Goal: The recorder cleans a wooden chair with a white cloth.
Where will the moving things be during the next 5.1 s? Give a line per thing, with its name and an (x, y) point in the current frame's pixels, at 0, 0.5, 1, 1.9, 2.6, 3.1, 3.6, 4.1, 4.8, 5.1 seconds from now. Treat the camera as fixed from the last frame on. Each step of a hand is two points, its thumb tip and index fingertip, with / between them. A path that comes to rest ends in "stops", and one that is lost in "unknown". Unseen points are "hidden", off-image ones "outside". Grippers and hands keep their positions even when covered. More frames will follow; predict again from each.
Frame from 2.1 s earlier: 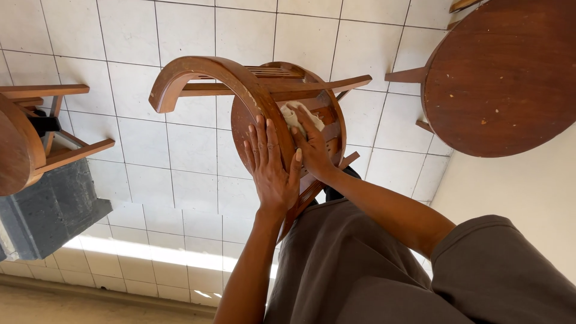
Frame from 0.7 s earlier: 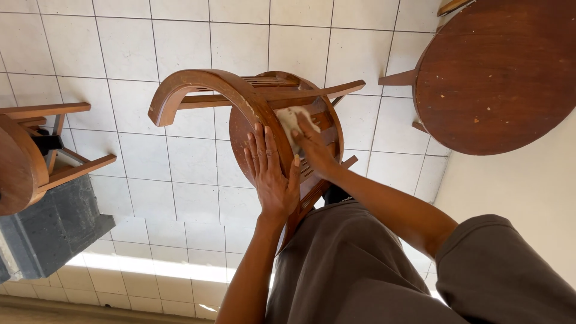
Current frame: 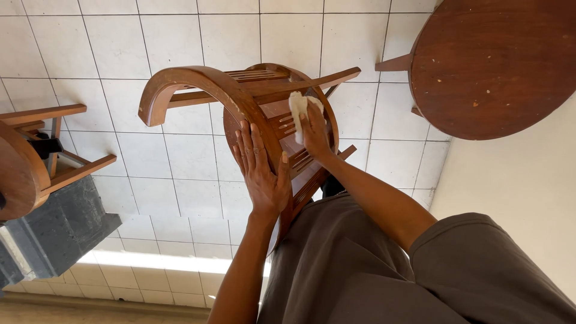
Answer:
wooden chair with curved slatted back: (263, 121) (271, 120) (269, 112) (279, 118) (295, 148) (307, 160) (310, 165) (306, 161) (276, 164) (264, 164)
white cloth: (301, 112) (308, 108) (336, 128) (333, 149) (334, 145) (313, 194) (330, 174) (339, 146) (325, 119) (322, 175)
left hand: (283, 152)/(251, 126) (272, 151)/(248, 125) (276, 151)/(253, 123) (279, 151)/(255, 126) (290, 161)/(279, 136) (297, 174)/(275, 140) (294, 175)/(275, 141) (293, 175)/(277, 142) (268, 174)/(255, 144) (264, 172)/(250, 143)
right hand: (300, 114)/(296, 100) (312, 112)/(309, 101) (338, 135)/(338, 131) (337, 150)/(338, 145) (336, 149)/(333, 143) (314, 199)/(306, 197) (327, 179)/(333, 176) (343, 151)/(333, 148) (321, 120)/(324, 110) (327, 175)/(327, 169)

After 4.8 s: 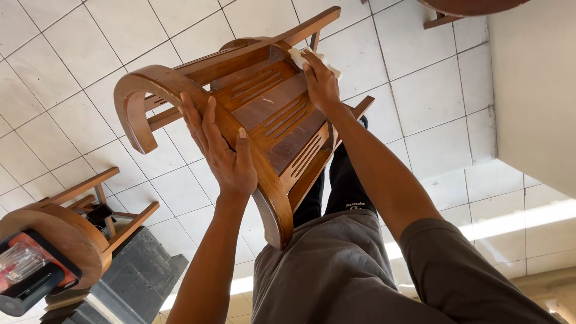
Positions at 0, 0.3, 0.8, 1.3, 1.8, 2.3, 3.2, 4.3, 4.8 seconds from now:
wooden chair with curved slatted back: (248, 112) (232, 118) (206, 125) (209, 101) (200, 84) (194, 73) (197, 77) (222, 74) (234, 95)
white cloth: (311, 61) (336, 129) (288, 142) (268, 116) (243, 81) (239, 77) (238, 66) (285, 124) (283, 117)
left hand: (241, 127)/(211, 97) (236, 127)/(204, 99) (224, 123)/(193, 86) (208, 127)/(183, 91) (213, 112)/(185, 83) (212, 111)/(186, 83) (225, 105)/(196, 78) (230, 105)/(202, 75) (238, 108)/(207, 78)
right hand: (305, 63)/(306, 51) (341, 125)/(340, 120) (304, 142)/(291, 123) (265, 131)/(257, 103) (255, 82)/(247, 80) (240, 100)/(226, 79) (240, 88)/(226, 74) (291, 127)/(286, 119) (290, 128)/(287, 117)

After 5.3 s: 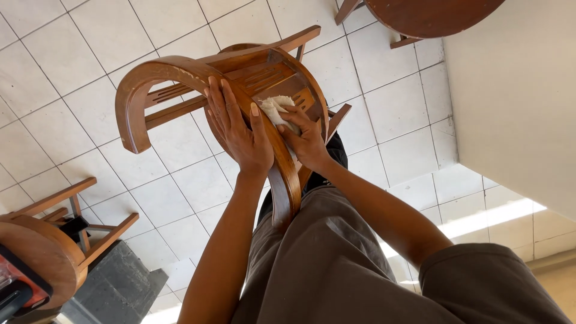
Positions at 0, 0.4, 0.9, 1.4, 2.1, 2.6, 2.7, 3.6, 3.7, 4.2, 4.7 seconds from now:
wooden chair with curved slatted back: (243, 103) (237, 117) (244, 121) (249, 117) (223, 87) (200, 70) (196, 67) (192, 71) (192, 72) (178, 70) (179, 74)
white cloth: (277, 112) (293, 116) (311, 133) (346, 123) (293, 71) (265, 45) (236, 49) (228, 51) (207, 48) (239, 93) (163, 59)
left hand: (253, 105)/(223, 80) (249, 113)/(220, 89) (250, 117)/(222, 91) (246, 120)/(220, 93) (255, 113)/(199, 96) (254, 101)/(196, 93) (250, 99)/(196, 91) (251, 96)/(205, 86) (249, 93)/(206, 85) (225, 99)/(188, 92) (220, 105)/(180, 98)
right hand: (278, 129)/(273, 119) (297, 115)/(293, 113) (316, 132)/(318, 124) (352, 125)/(356, 119) (297, 80)/(297, 73) (269, 47)/(268, 44) (239, 53)/(236, 50) (228, 40)/(230, 53) (209, 35)/(206, 50) (254, 102)/(243, 102) (176, 71)/(162, 66)

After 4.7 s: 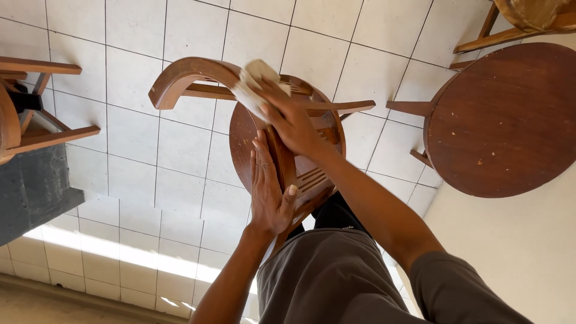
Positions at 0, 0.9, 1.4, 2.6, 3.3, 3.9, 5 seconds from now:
wooden chair with curved slatted back: (273, 128) (261, 116) (268, 121) (234, 214) (226, 251) (264, 288) (292, 308)
white cloth: (258, 86) (285, 107) (330, 106) (319, 182) (304, 241) (289, 280) (323, 289)
left hand: (292, 185)/(255, 139) (284, 165)/(251, 133) (296, 169)/(267, 136) (239, 258)/(208, 219) (226, 256)/(192, 231) (260, 296)/(237, 276) outside
right hand: (264, 107)/(252, 87) (290, 107)/(287, 95) (328, 110)/(325, 108) (314, 188)/(325, 185) (299, 247)/(310, 243) (285, 288)/(291, 271) (322, 299)/(325, 284)

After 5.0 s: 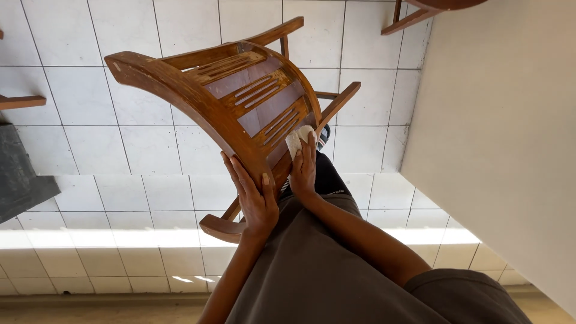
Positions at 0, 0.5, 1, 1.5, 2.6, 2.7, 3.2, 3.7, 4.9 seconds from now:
wooden chair with curved slatted back: (245, 117) (247, 140) (252, 156) (259, 168) (267, 149) (265, 148) (273, 138) (279, 136) (275, 127)
white cloth: (300, 140) (291, 191) (277, 188) (286, 178) (308, 149) (314, 137) (313, 136) (311, 151) (315, 90)
left hand: (264, 176)/(232, 158) (276, 199)/(248, 185) (288, 215)/(265, 202) (292, 227)/(265, 202) (303, 197)/(260, 179) (299, 190)/(256, 176) (289, 190)/(253, 174) (288, 192)/(254, 175) (305, 188)/(273, 167)
right hand: (301, 150)/(301, 136) (298, 191)/(292, 177) (275, 198)/(271, 176) (287, 184)/(282, 162) (308, 154)/(309, 147) (311, 145)/(312, 140) (311, 147)/(311, 141) (305, 162)/(302, 149) (318, 102)/(313, 92)

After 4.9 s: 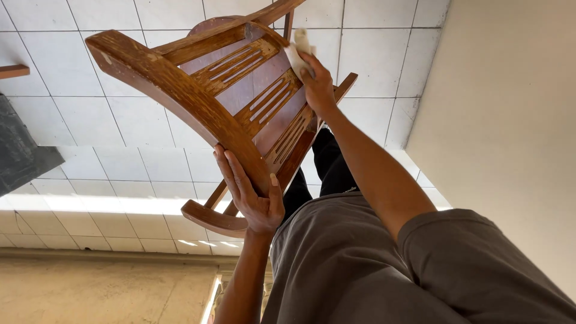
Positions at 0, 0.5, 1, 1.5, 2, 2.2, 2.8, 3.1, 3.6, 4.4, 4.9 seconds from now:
wooden chair with curved slatted back: (229, 103) (230, 98) (222, 103) (229, 106) (225, 113) (224, 113) (221, 114) (218, 118) (216, 122) (224, 112) (224, 111)
white cloth: (300, 52) (286, 33) (309, 68) (322, 114) (257, 90) (284, 71) (245, 110) (276, 86) (253, 99) (281, 77) (282, 71)
left hand: (269, 177)/(228, 153) (272, 169)/(234, 146) (264, 177)/(223, 155) (260, 176)/(223, 155) (262, 177)/(222, 155) (261, 177)/(221, 156) (258, 177)/(219, 154) (257, 178)/(220, 156) (256, 180)/(220, 158) (258, 176)/(223, 152) (259, 176)/(221, 153)
right hand: (303, 67)/(298, 54) (294, 47)/(292, 39) (312, 74)/(308, 67) (320, 114)/(322, 108) (265, 118)/(258, 98) (276, 95)/(271, 75) (256, 136)/(246, 117) (280, 108)/(271, 91) (259, 121)/(254, 90) (277, 89)/(279, 65) (289, 86)/(285, 70)

